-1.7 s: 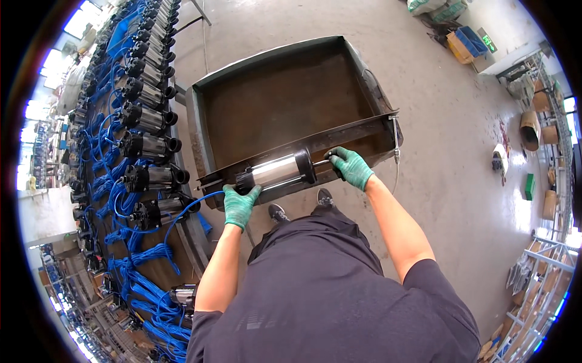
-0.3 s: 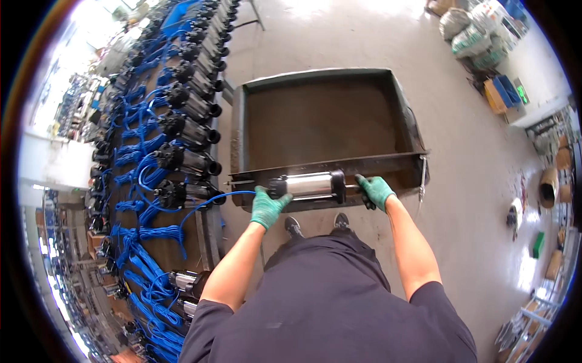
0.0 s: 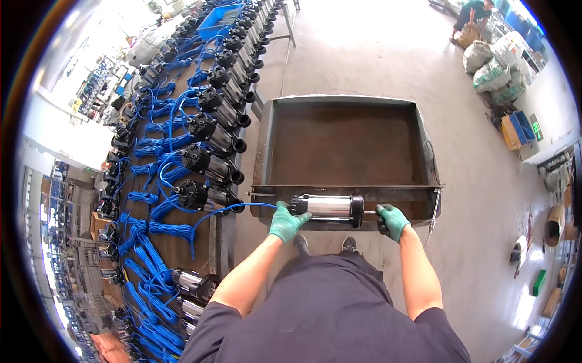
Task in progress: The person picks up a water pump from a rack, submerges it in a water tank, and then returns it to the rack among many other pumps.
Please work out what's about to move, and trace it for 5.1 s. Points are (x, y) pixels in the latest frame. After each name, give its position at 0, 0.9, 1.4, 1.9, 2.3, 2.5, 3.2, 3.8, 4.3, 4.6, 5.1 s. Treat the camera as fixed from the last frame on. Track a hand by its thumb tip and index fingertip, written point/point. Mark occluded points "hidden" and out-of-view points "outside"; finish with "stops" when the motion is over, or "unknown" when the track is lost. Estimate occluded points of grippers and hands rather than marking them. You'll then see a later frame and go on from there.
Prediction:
metal air nozzle with hose: (436, 206) (436, 206) (436, 206) (436, 206) (436, 206) (435, 211) (405, 235) (392, 237) (394, 237) (431, 226) (437, 210)
right hand: (377, 207)/(375, 211) (381, 204)/(376, 208) (383, 215)/(380, 212) (378, 203)/(374, 209) (414, 206)/(423, 204) (425, 217)/(435, 219) (397, 209)/(392, 210) (387, 206)/(382, 209) (389, 208)/(385, 209) (430, 205)/(433, 203) (437, 188)/(445, 189)

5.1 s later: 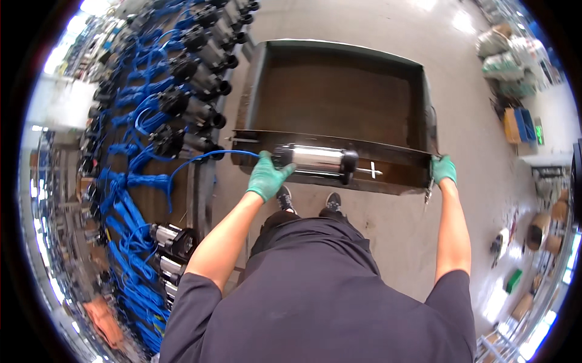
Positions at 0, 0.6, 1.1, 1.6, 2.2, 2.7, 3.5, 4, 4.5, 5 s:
metal socket wrench: (243, 140) (243, 140) (247, 141) (245, 152) (258, 157) stops
left hand: (291, 167)/(272, 159) (245, 162)/(246, 154) (243, 135)/(242, 139) (243, 153)/(241, 153) (254, 149)/(260, 155) (264, 165)/(264, 158) (256, 153)/(265, 152) (261, 163)/(256, 158) (263, 161)/(260, 150) (261, 160)/(264, 154)
right hand: (434, 156)/(442, 159) (340, 137)/(343, 136) (345, 138)/(346, 136) (347, 139)/(347, 137) stops

